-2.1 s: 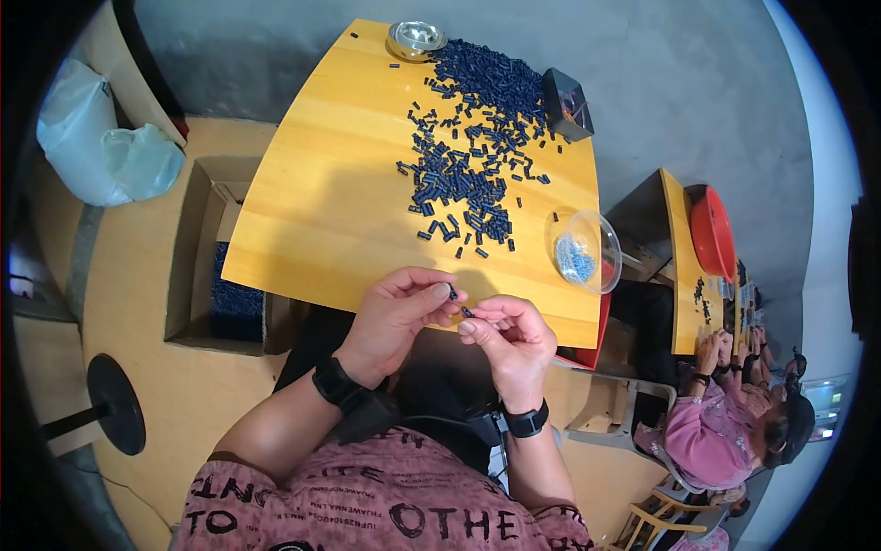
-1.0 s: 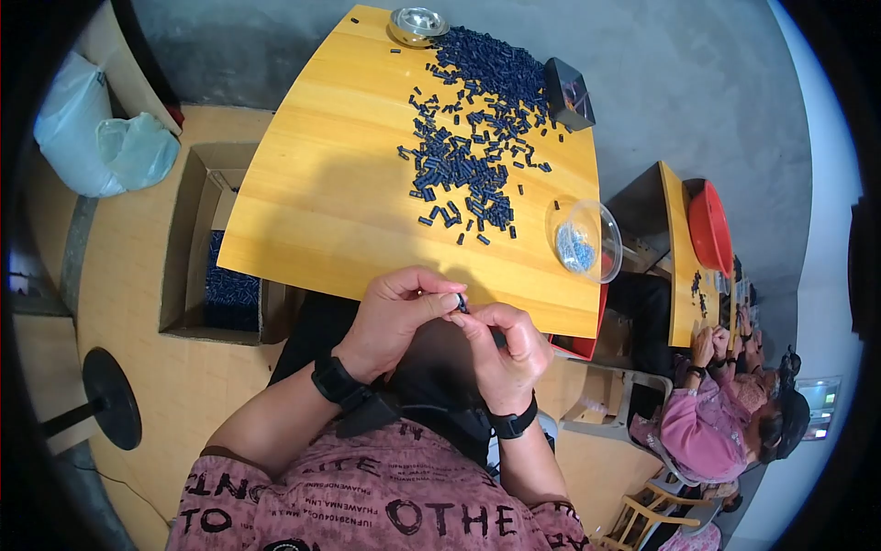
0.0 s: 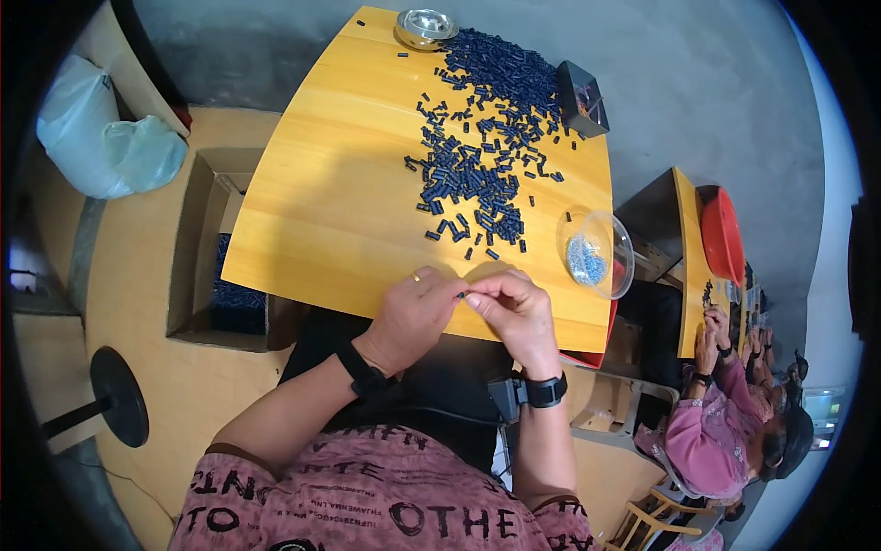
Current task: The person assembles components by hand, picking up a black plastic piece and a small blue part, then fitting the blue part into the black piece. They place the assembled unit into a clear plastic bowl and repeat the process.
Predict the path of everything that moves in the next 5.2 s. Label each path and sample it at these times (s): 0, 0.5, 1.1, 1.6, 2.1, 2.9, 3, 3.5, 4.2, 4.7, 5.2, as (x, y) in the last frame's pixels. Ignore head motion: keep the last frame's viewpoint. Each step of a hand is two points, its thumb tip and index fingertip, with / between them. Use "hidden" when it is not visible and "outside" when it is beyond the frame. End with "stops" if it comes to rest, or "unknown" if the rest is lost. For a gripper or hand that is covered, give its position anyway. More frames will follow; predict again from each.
black plastic tube: (432, 236) (432, 236) (432, 236) (432, 236) (432, 236) (431, 236) (431, 236) (431, 236) (427, 238) (447, 282) (458, 288)
left hand: (454, 298)/(461, 288) (460, 302)/(465, 294) (458, 301)/(461, 299) (243, 260)/(244, 253) (225, 251)/(229, 236) (461, 258)/(458, 256) (462, 259)/(459, 257) (415, 242)/(420, 234) (415, 242)/(420, 236) (438, 285)/(439, 279) (447, 293)/(448, 283)
right hand: (466, 305)/(476, 295) (462, 300)/(475, 301) (458, 297)/(471, 296) (536, 298)/(540, 298) (616, 261)/(619, 253) (587, 246)/(585, 244) (585, 245)/(587, 243) (592, 243)/(594, 244) (602, 252)/(599, 248) (606, 253)/(605, 252) (613, 257)/(612, 250)

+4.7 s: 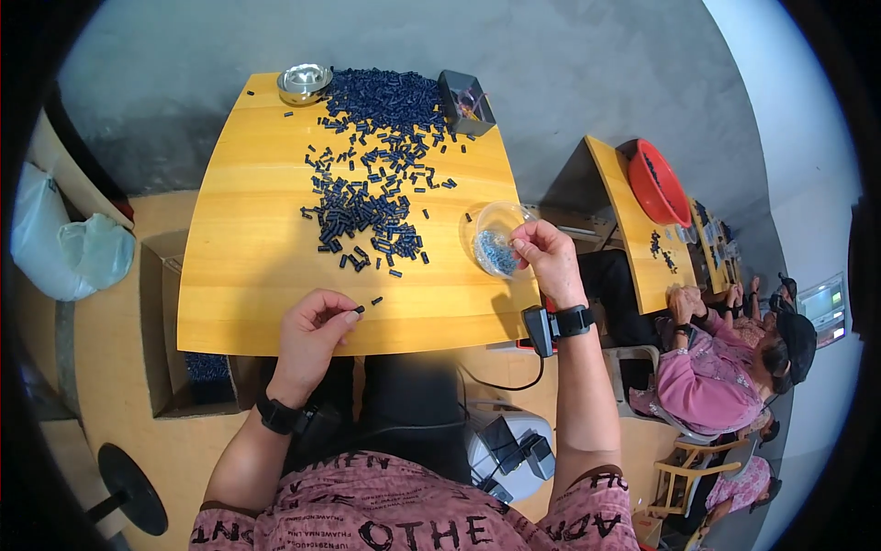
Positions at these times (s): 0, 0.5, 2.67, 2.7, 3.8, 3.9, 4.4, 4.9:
black plastic tube: (359, 310) (369, 312) (374, 333) (373, 333) (385, 345) (386, 350) (380, 354) (349, 320)
small blue part: (511, 241) (509, 243) (399, 340) (398, 340) (393, 350) (392, 355) (385, 357) hidden
left hand: (353, 315)/(352, 309) (361, 319)/(361, 310) (361, 331)/(372, 322) (359, 329)/(370, 321) (372, 343)/(375, 338) (375, 347)/(378, 345) (373, 352)/(375, 349) (340, 322)/(343, 314)
right hand: (517, 239)/(515, 240) (520, 241)/(517, 235) (408, 347)/(404, 329) (406, 346)/(403, 328) (396, 357)/(399, 341) (395, 364)/(399, 346) (390, 359)/(387, 345) (381, 307)/(381, 299)

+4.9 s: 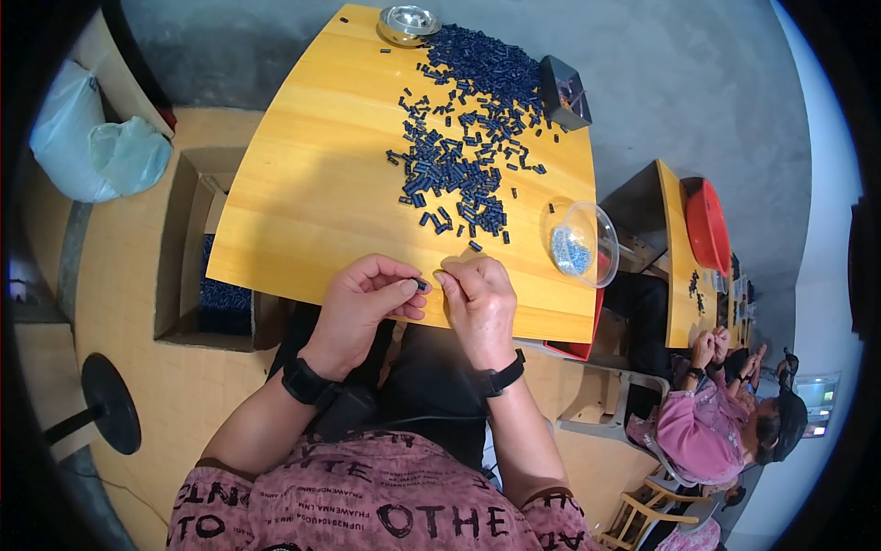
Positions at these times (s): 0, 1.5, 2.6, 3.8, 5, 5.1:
black plastic tube: (420, 284) (455, 316) (461, 297) hidden hidden hidden
left hand: (410, 284)/(414, 275) (449, 313)/(456, 310) (453, 297)/(464, 291) (440, 283)/(447, 271) (198, 281)/(197, 270) (200, 280)/(199, 263)
right hand: (451, 277)/(454, 268) (464, 329)/(491, 336) (468, 308)/(491, 309) (447, 278)/(460, 276) (546, 293)/(545, 287) (565, 286)/(565, 280)

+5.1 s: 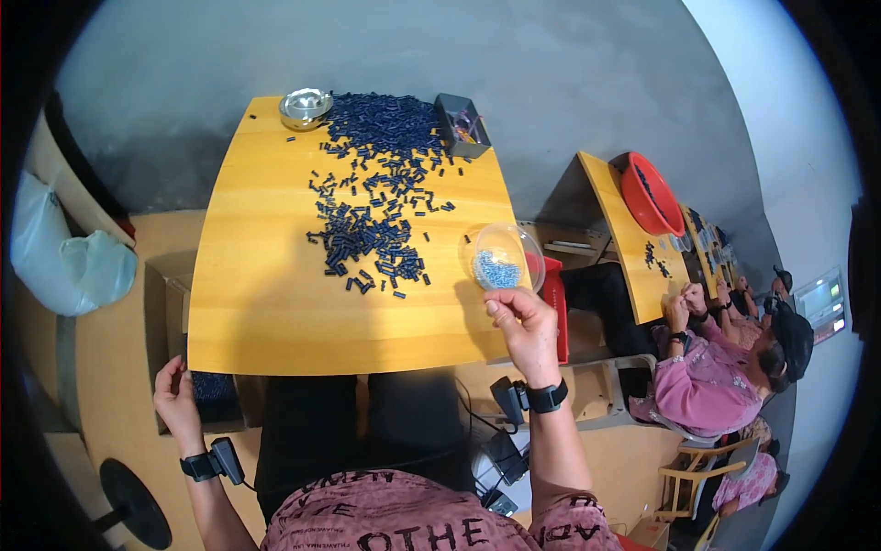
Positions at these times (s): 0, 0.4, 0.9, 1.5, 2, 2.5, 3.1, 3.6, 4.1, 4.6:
black plastic tube: (350, 284) (350, 284) (350, 284) (355, 310) (361, 335) (366, 345) (377, 351) stops
small blue part: hidden hidden hidden (512, 260) (407, 344) (381, 356) (382, 356) (380, 358) (376, 359) hidden
left hand: (186, 374)/(182, 360) (233, 332)/(234, 320) (337, 291)/(341, 282) (343, 292)/(348, 283) (359, 342)/(364, 328) (359, 349)/(363, 334) (363, 349)/(366, 342) stops
right hand: (491, 306)/(490, 300) (512, 255)/(510, 250) (504, 257)/(504, 256) (519, 262)/(520, 258) (414, 344)/(408, 333) (390, 362)/(401, 342) (388, 363)/(399, 347) (389, 360)/(396, 355) (387, 362)/(395, 359) (387, 358)/(388, 359)

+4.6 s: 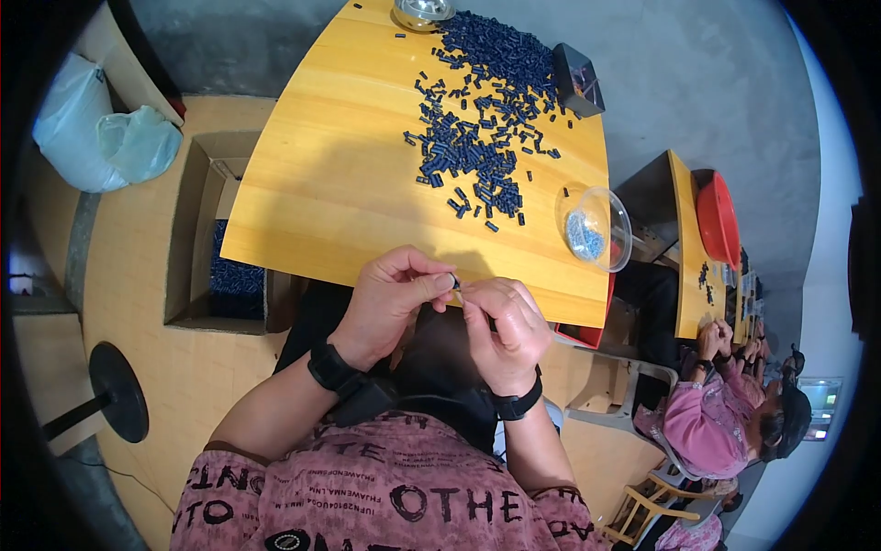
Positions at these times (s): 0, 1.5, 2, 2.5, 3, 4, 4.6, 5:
black plastic tube: (454, 282) (438, 255) (437, 254) (438, 256) (445, 260) (459, 269) (464, 279) (469, 287)
left hand: (445, 281)/(446, 272) (433, 258)/(436, 246) stops
right hand: (471, 292)/(476, 293) (499, 250)/(502, 243) (507, 222)/(508, 216) (502, 216)/(499, 209) (510, 253)/(509, 246) (480, 302)/(483, 294) (479, 305)/(480, 295) (471, 305)/(477, 302)

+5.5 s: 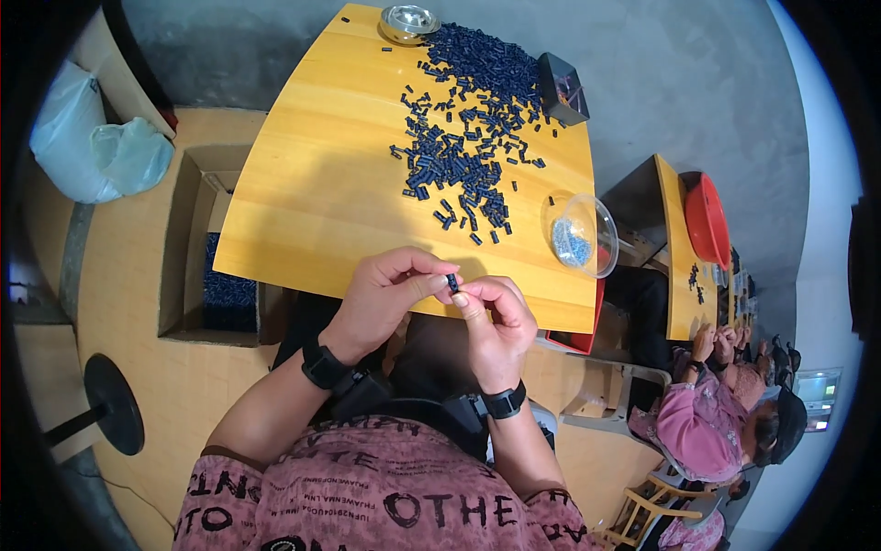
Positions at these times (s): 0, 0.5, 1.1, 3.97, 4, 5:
black plastic tube: (476, 238) (476, 238) (476, 238) (476, 238) (476, 238) (469, 257)
left hand: (441, 282)/(451, 273) (443, 267)/(447, 261) (443, 271)/(449, 262) (390, 247)/(392, 245) (404, 250)/(406, 247) (462, 258)/(467, 250)
right hand: (458, 295)/(466, 292) (455, 280)/(461, 277) (458, 280)/(463, 279) (584, 231)/(583, 227) (581, 228)/(580, 224) (587, 240)/(590, 240)

